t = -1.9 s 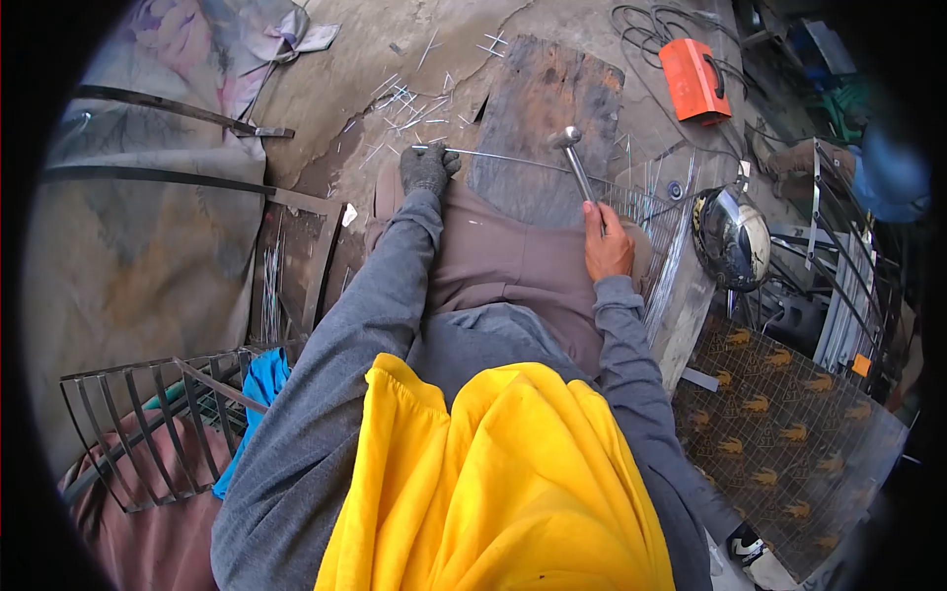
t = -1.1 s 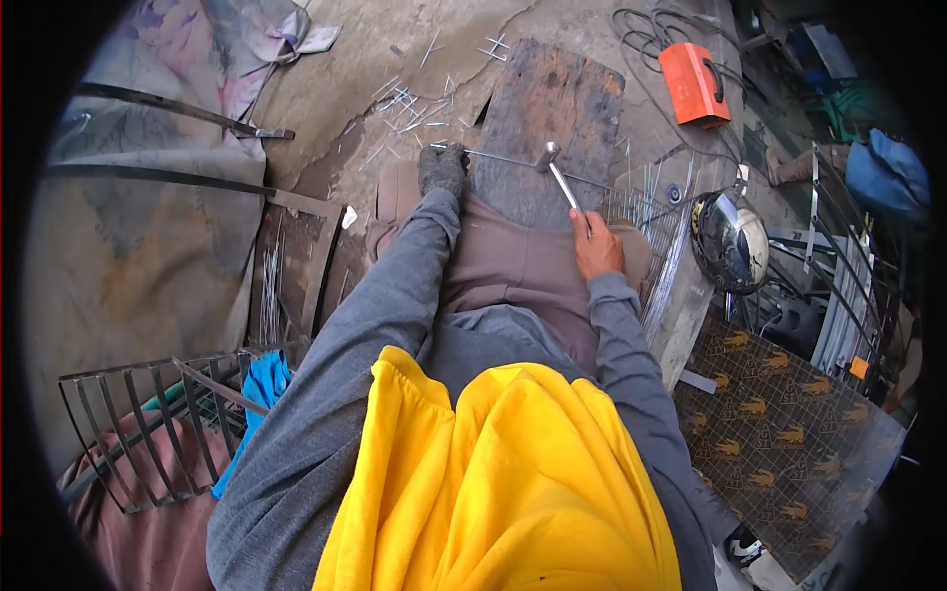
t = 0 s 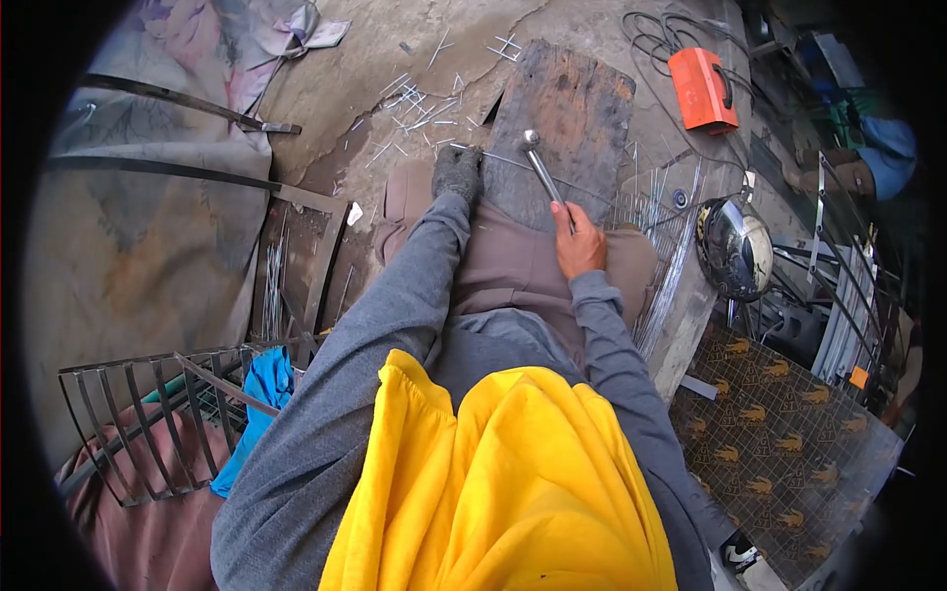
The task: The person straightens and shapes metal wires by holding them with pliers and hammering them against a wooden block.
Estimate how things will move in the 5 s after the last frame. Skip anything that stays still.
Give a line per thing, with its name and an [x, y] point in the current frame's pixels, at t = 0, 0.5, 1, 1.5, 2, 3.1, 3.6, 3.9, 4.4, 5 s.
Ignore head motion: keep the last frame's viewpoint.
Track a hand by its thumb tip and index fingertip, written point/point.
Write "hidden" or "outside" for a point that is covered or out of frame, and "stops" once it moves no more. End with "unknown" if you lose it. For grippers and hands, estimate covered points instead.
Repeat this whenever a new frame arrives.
hammer with shiny metal handle: [547, 179] [538, 176] [529, 180] [547, 187] [545, 187] [536, 186] [580, 202] [578, 191] [581, 193] [572, 197]
left hand: [477, 150]/[467, 155] [473, 153]/[472, 155] [471, 153]/[470, 155] [467, 152]/[468, 154] [467, 151]/[465, 153] [463, 150]/[460, 150] [457, 149]/[454, 148] [455, 147]/[452, 146] [447, 145]/[443, 145] [430, 143]/[427, 142]
right hand: [556, 207]/[563, 207] [547, 206]/[556, 205] [540, 208]/[550, 211] [553, 214]/[562, 215] [556, 216]/[563, 221] [548, 215]/[558, 219] [585, 229]/[589, 233] [583, 221]/[587, 227] [589, 219]/[594, 226] [579, 220]/[586, 224]

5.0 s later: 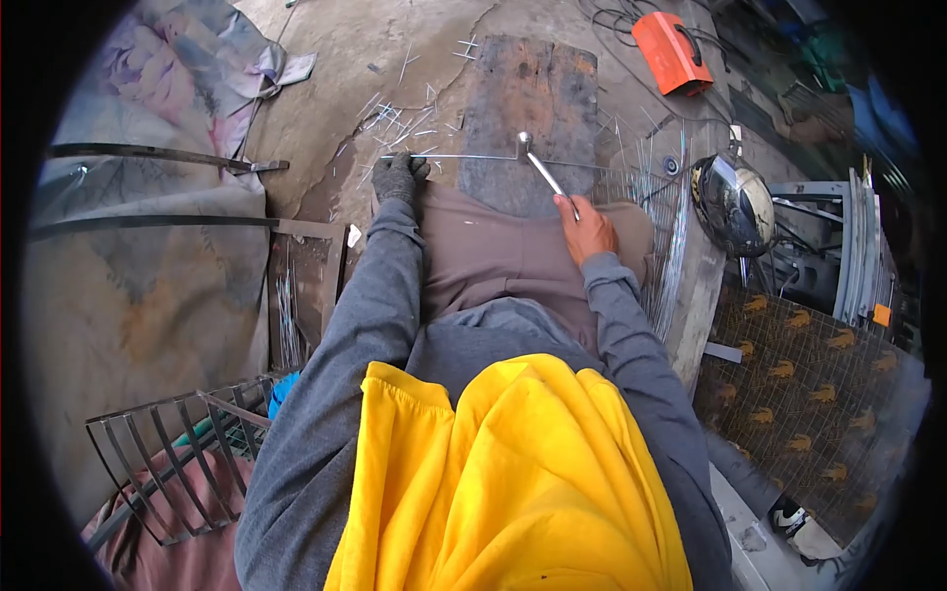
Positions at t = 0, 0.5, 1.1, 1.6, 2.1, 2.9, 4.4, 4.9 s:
hammer with shiny metal handle: [549, 177] [551, 176] [580, 190] [598, 215] [597, 210] [579, 190] [571, 168] [579, 192]
thin metal wire: [494, 158] [494, 156] [480, 91] [618, 178] [656, 174] [501, 122] [510, 155] [469, 83]
left hand: [406, 153]/[404, 153] [404, 154]/[402, 154] [417, 109]/[398, 101] [612, 178]/[613, 147] [638, 176]/[650, 152] [428, 124]/[421, 123] [442, 156]/[441, 155] [395, 94]/[393, 93]
right hand: [559, 198]/[569, 202] [561, 196]/[571, 203] [594, 215]/[599, 224] [594, 216]/[598, 222] [593, 217]/[600, 222] [592, 215]/[599, 221] [583, 184]/[589, 191] [590, 218]/[599, 228]

